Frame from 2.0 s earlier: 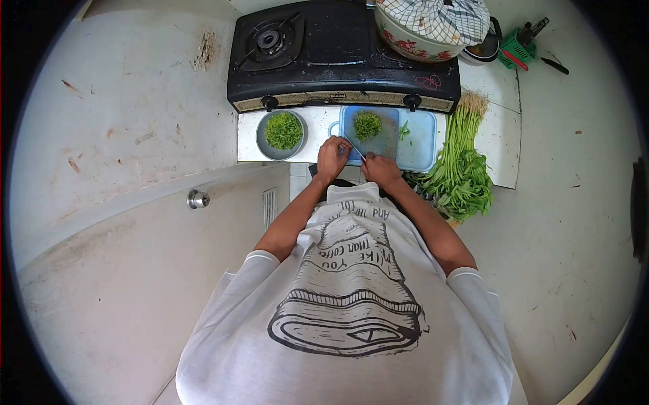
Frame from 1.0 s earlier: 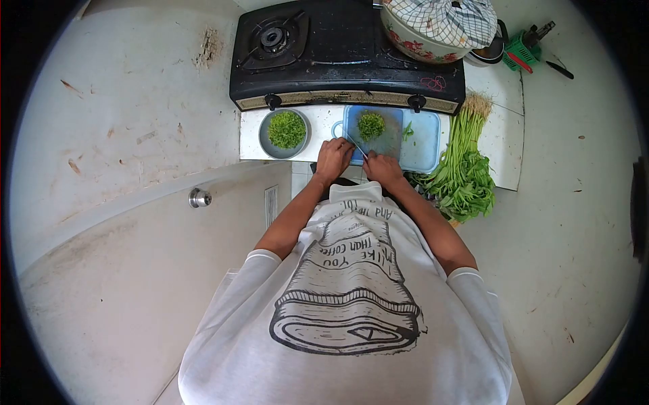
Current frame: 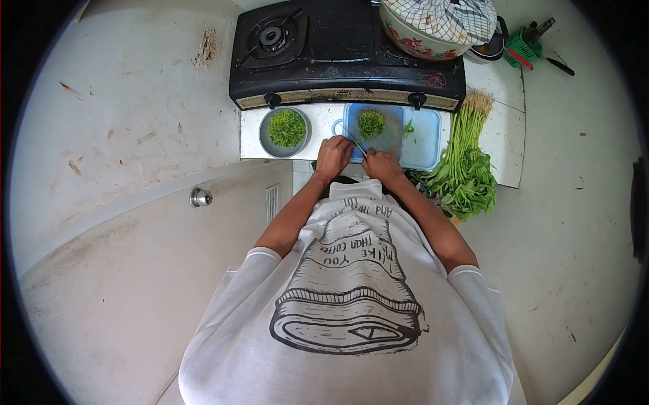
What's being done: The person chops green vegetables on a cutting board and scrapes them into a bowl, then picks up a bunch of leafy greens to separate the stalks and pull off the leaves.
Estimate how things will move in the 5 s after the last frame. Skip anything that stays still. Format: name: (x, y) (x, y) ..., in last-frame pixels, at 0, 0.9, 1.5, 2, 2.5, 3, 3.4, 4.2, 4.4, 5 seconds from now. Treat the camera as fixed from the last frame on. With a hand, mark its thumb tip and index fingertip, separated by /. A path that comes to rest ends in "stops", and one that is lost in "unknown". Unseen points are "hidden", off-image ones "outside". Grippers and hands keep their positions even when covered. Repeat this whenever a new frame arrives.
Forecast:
kitchen knife with dark red handle: (363, 152) (363, 152) (363, 153) (362, 154) (362, 151) (361, 152) (360, 153) (377, 136) (375, 135) (384, 144)
left hand: (351, 149)/(351, 147) (352, 148)/(350, 145) (351, 146)/(345, 144) (351, 146)/(345, 145) (351, 145)/(345, 145) (350, 146)/(345, 145) (350, 147)/(344, 146) (348, 139)/(345, 125) (360, 141)/(363, 125) (358, 138)/(369, 121)
right hand: (365, 159)/(373, 158) (365, 160)/(374, 158) (365, 162)/(374, 161) (366, 163)/(374, 160) (368, 159)/(374, 156) (366, 160)/(373, 157) (367, 163)/(373, 160) (380, 145)/(391, 143) (380, 145)/(390, 143) (388, 155)/(397, 154)

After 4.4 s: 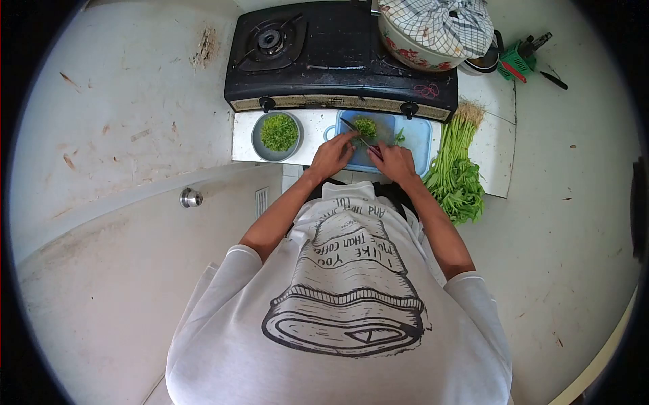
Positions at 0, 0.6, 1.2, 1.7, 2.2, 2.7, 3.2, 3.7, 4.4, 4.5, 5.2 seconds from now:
kitchen knife with dark red handle: (366, 143) (374, 152) (421, 180) (423, 201) (425, 195) (437, 182) (454, 141) (430, 118) (408, 113) (407, 115) (401, 119)
small leafy green sprig: (400, 137) (400, 137) (400, 137) (405, 147) (398, 144) (413, 147) (413, 151) (400, 144) (388, 147) (386, 147) (378, 150)
left hand: (351, 148)/(355, 132) (350, 145)/(361, 129) (386, 138)/(392, 137) (397, 142)/(404, 148) (394, 141)/(396, 143) (421, 143)/(422, 144) (419, 148)/(421, 148) (401, 138)/(402, 141) (390, 143)/(390, 143) (388, 142)/(388, 142) (381, 144)/(385, 146)
right hand: (371, 153)/(381, 151) (378, 163)/(387, 162) (415, 187)/(418, 198) (418, 204)/(414, 213) (420, 199)/(414, 208) (433, 188)/(424, 192) (427, 149)/(434, 149) (410, 139)/(417, 137) (395, 139)/(402, 136) (394, 139)/(401, 136) (389, 141)/(394, 138)

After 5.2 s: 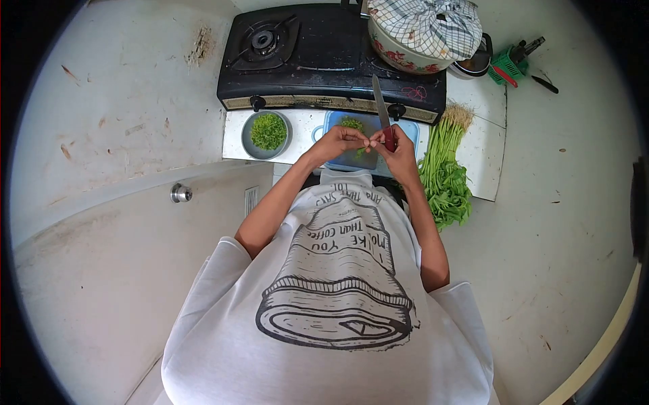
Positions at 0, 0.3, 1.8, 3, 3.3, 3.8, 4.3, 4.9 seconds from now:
kitchen knife with dark red handle: (385, 119) (369, 124) (353, 155) (348, 156) stops
small leafy green sprig: (363, 150) (354, 153) (333, 144) hidden hidden hidden hidden hidden
left hand: (365, 144)/(370, 146) (355, 149)/(359, 151) (333, 144)/(333, 142) (332, 147)/(332, 144) stops
right hand: (373, 141)/(379, 139) (365, 146)/(370, 142) (355, 166)/(362, 167) (352, 168)/(361, 168) (351, 169)/(361, 168) (351, 168)/(360, 168) (351, 170)/(361, 171) (348, 165)/(357, 166)

